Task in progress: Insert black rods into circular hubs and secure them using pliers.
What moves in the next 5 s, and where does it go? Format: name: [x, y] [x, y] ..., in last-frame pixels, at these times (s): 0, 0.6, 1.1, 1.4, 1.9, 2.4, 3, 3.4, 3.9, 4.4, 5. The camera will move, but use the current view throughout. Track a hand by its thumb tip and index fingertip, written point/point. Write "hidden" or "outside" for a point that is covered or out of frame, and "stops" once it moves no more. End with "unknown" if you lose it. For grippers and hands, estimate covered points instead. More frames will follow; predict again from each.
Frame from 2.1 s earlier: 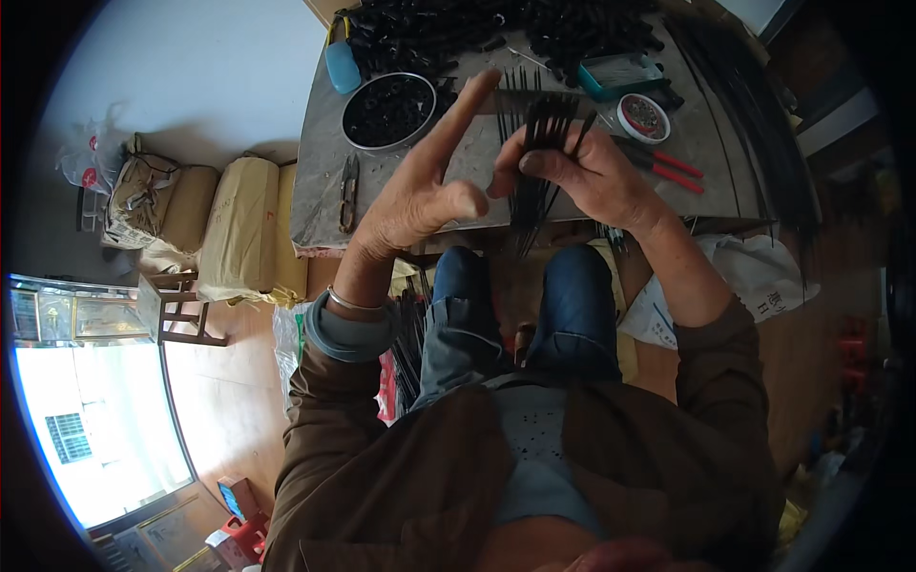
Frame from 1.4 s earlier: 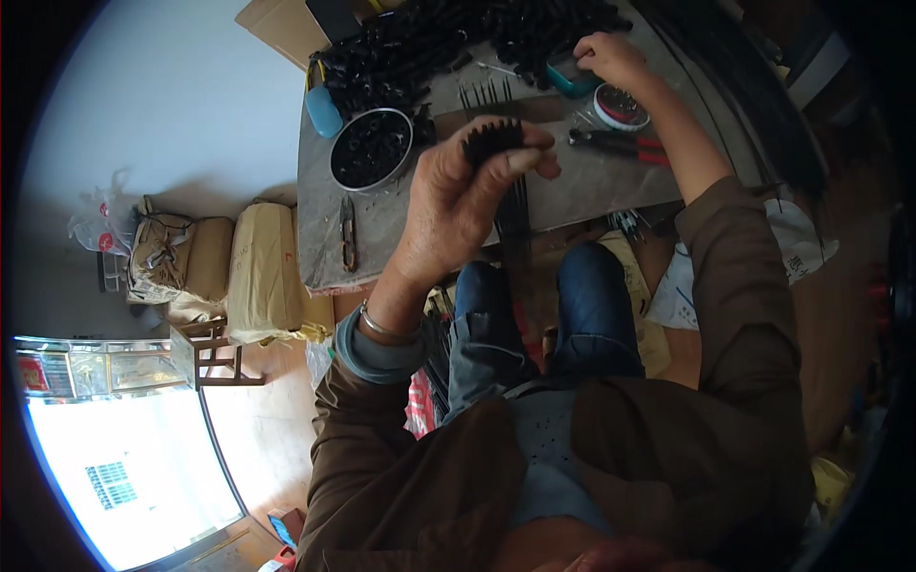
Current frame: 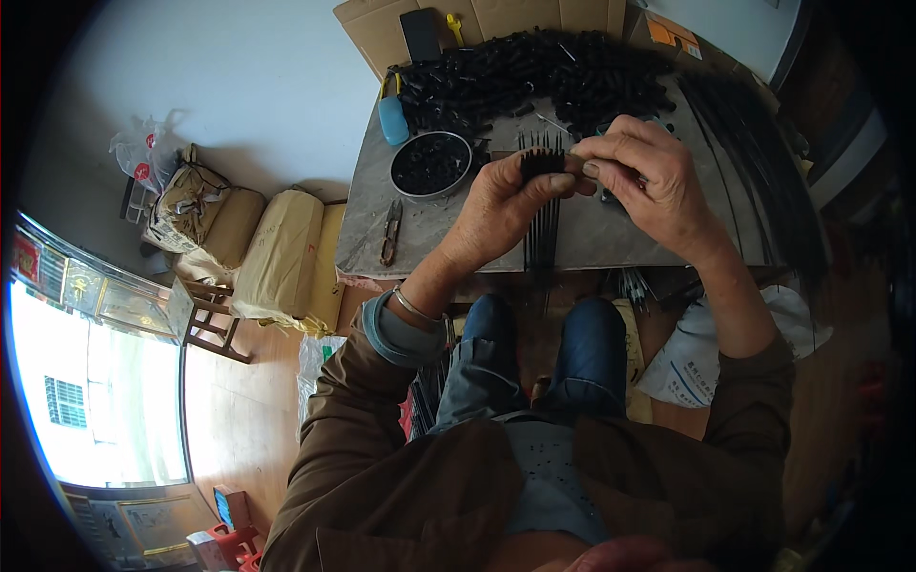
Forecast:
bundle of thin black rods: [542, 200] [549, 219] [553, 220] [558, 226] [566, 231] [568, 232] [565, 222] [585, 222] [567, 232] [575, 249] [578, 248]
left hand: [566, 179]/[580, 165] [579, 207]/[582, 172] [571, 222]/[572, 168] [579, 224]/[582, 185] [589, 226]/[592, 188] [592, 226]/[580, 196] [578, 275]/[580, 207] [581, 275]/[564, 196] [568, 297]/[552, 220] stops
right hand: [599, 162]/[582, 148] [591, 174]/[589, 152] [576, 180]/[582, 156] [587, 183]/[587, 167] [594, 176]/[600, 161] [580, 186]/[599, 163] [540, 135]/[552, 123] [558, 137]/[561, 133] [640, 132]/[640, 128] [634, 134]/[637, 131] [572, 150]/[565, 147]

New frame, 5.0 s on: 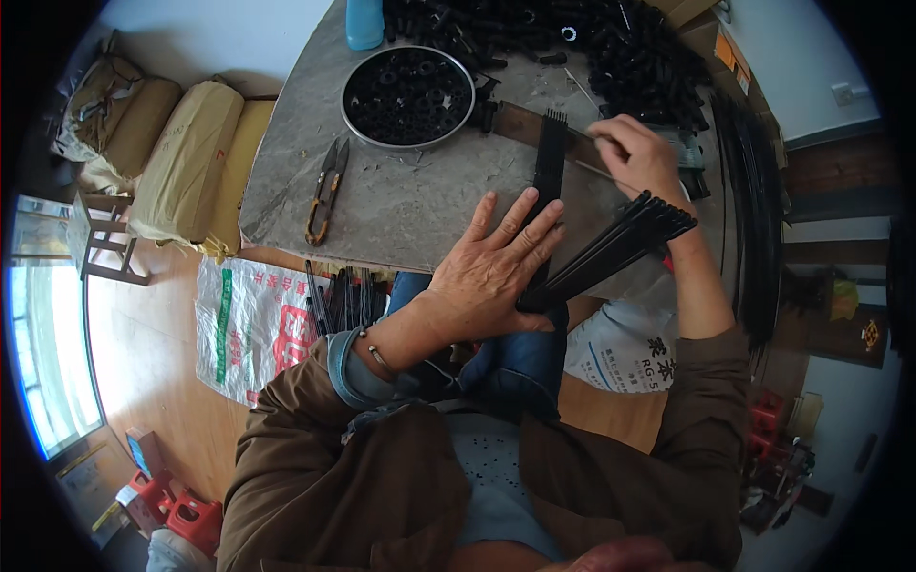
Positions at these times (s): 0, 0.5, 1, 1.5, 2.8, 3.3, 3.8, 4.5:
bundle of thin black rods: [580, 272] [560, 269] [537, 259] [529, 257] [511, 258] [508, 259] [514, 257] [558, 261]
thin silver wire: hidden [592, 215] [555, 211] [529, 208] [496, 206] [491, 205] [506, 209] [572, 215]
thin silver wire: [577, 130] [574, 133] [565, 129] [566, 129] [562, 127] [561, 127] [553, 124] [545, 119]
left hand: [546, 330]/[563, 226] [539, 331]/[555, 229] [538, 331]/[555, 228] [524, 326]/[559, 229] [527, 328]/[555, 228] [525, 326]/[552, 227] [528, 329]/[552, 226] [538, 324]/[562, 226]
right hand: [605, 140]/[597, 132] [610, 152]/[597, 137] [605, 145]/[591, 135] [605, 147]/[592, 137] [602, 147]/[588, 139] [599, 145]/[584, 138] [588, 134]/[587, 135] [578, 129]/[582, 124]

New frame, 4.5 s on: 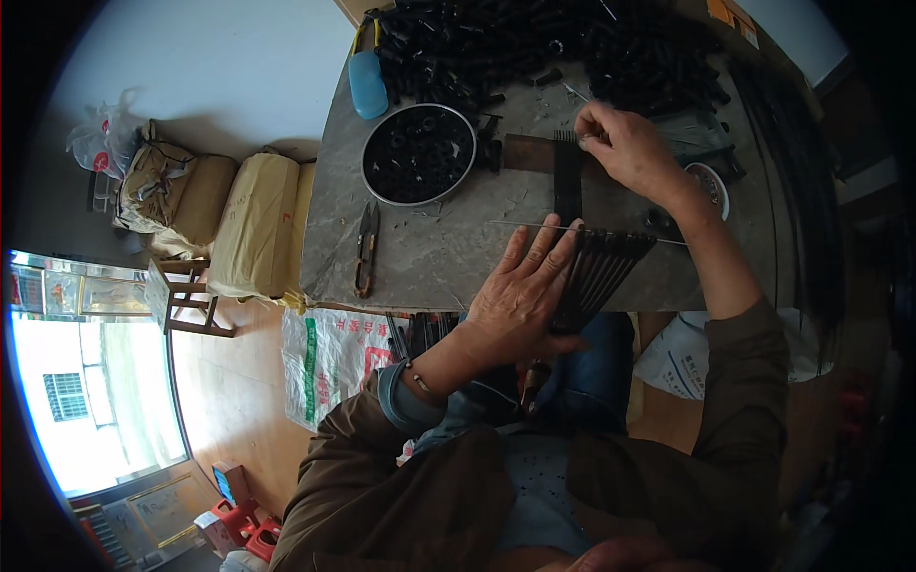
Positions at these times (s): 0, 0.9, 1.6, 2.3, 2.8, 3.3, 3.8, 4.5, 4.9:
bundle of thin black rods: [588, 280] [580, 296] [595, 298] hidden hidden hidden hidden [594, 275] [511, 332]
thin silver wire: [594, 232] [583, 252] [611, 251] hidden hidden hidden hidden hidden hidden
right hand: [585, 142]/[587, 135] [683, 131]/[685, 126] [593, 138]/[591, 135] [598, 143]/[592, 139] [588, 142]/[586, 135] [589, 140]/[588, 135] [603, 137]/[600, 126] [562, 228]/[542, 194] [545, 386]/[539, 385]

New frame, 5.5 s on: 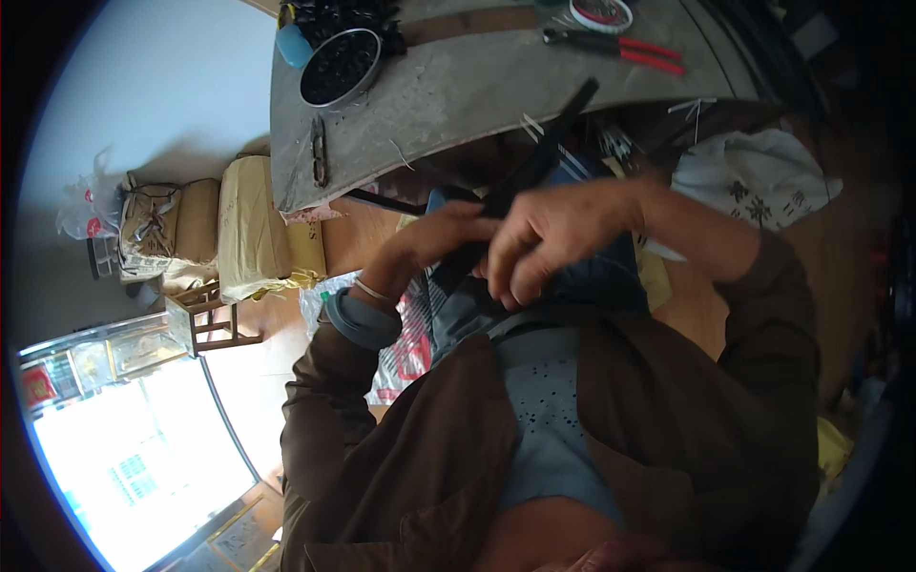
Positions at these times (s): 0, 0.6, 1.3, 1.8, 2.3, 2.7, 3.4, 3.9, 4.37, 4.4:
bundle of thin black rods: [508, 193] [522, 189] [560, 199] [545, 256] [541, 251] [542, 238] [562, 202] [561, 232] [543, 227] [540, 232]
black tubular plastic hub: hidden hidden hidden hidden hidden hidden hidden outside [470, 182] [472, 188]
left hand: [506, 222]/[511, 236] [531, 216]/[541, 216] [580, 193]/[594, 204] [547, 188]/[554, 169] [539, 191]/[552, 176] [533, 181]/[539, 166] outside outside [492, 196]/[494, 184] [494, 202]/[498, 193]
right hand: [524, 299]/[501, 288] [524, 286]/[525, 282] [605, 143]/[557, 136] [583, 158]/[564, 128] [587, 163]/[578, 153] [528, 206]/[511, 199] [555, 176]/[541, 173] [558, 182]/[539, 179] [536, 178]/[520, 179] [533, 179]/[517, 179]

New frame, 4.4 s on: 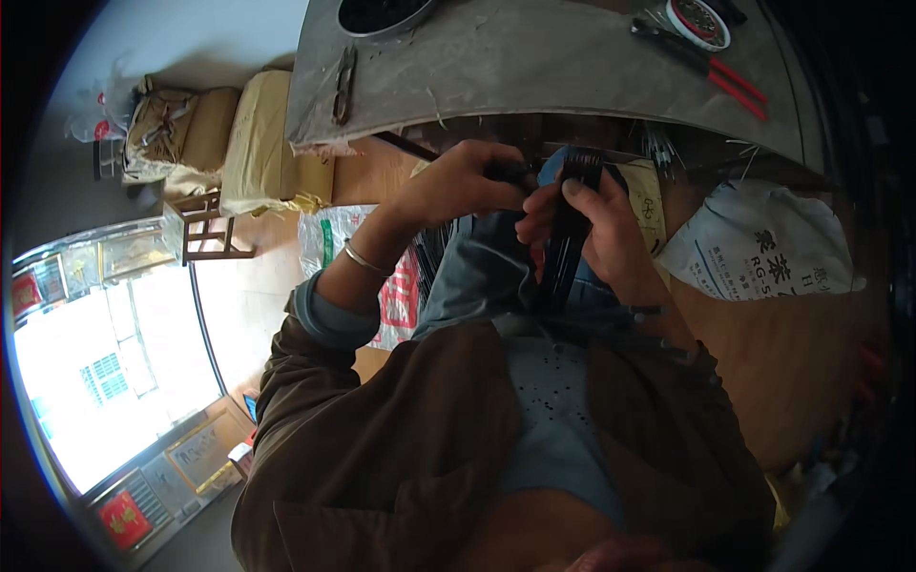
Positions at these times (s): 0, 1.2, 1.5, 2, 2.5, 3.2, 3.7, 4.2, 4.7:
bundle of thin black rods: [567, 240] [543, 256] [553, 257] [546, 256] stops
black tubular plastic hub: [504, 170] [487, 108] [490, 104] [493, 103] [483, 100] [483, 97] [487, 95] [505, 90] [497, 93]
left hand: [525, 193]/[531, 182] [522, 120]/[531, 113] [529, 117]/[539, 108] [530, 111]/[534, 109] [520, 107]/[526, 107] [522, 109]/[532, 105] [532, 113]/[536, 110] [537, 108]/[538, 110] [538, 109]/[539, 131]
right hand: [575, 180]/[557, 174] [540, 189]/[530, 177] [551, 189]/[541, 177] [544, 184]/[535, 175] [547, 187]/[536, 181] [547, 181]/[540, 180] [544, 180]/[536, 173] [545, 179]/[537, 179] [544, 184]/[536, 187]

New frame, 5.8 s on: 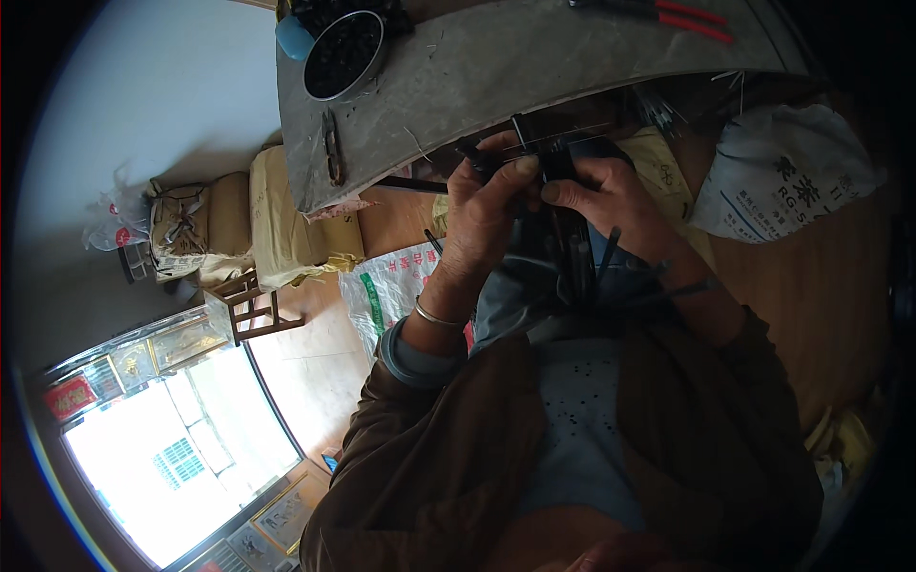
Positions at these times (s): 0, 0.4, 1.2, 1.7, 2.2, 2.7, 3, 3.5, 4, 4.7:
bundle of thin black rods: [572, 243] [574, 247] [572, 255] [572, 248] [579, 251] [581, 237] [584, 247] [588, 218] [582, 231] [562, 251]
thin silver wire: [561, 143] [568, 148] [580, 157] [588, 141] hidden hidden hidden [592, 137] hidden hidden
thin silver wire: [558, 134] [564, 138] [576, 145] [585, 131] hidden hidden hidden [589, 126] hidden hidden
black tubular plastic hub: [477, 160] [481, 163] [483, 162] [486, 154] [506, 151] [301, 38] outside [411, 24] [457, 106] [449, 140]
black tubular plastic hub: [524, 137] [528, 137] [533, 136] [558, 150] hidden hidden hidden hidden hidden hidden
slim metal pick tool: hidden hidden hidden hidden outside outside outside [491, 5] [513, 100] [506, 129]
left hand: [530, 160]/[529, 137] [530, 156]/[530, 137] [527, 155]/[526, 140] [535, 149]/[538, 141] [536, 140]/[540, 140] [322, 29]/[314, 38] outside outside [513, 107]/[524, 86] [499, 139]/[506, 108]
right hand: [544, 188]/[540, 191] [546, 185]/[538, 190] [543, 194]/[540, 186] [549, 186]/[546, 194] [555, 188]/[552, 189] [560, 172]/[559, 178] [557, 170]/[558, 182] [568, 167]/[565, 177] [558, 175]/[556, 186] [534, 185]/[533, 190]

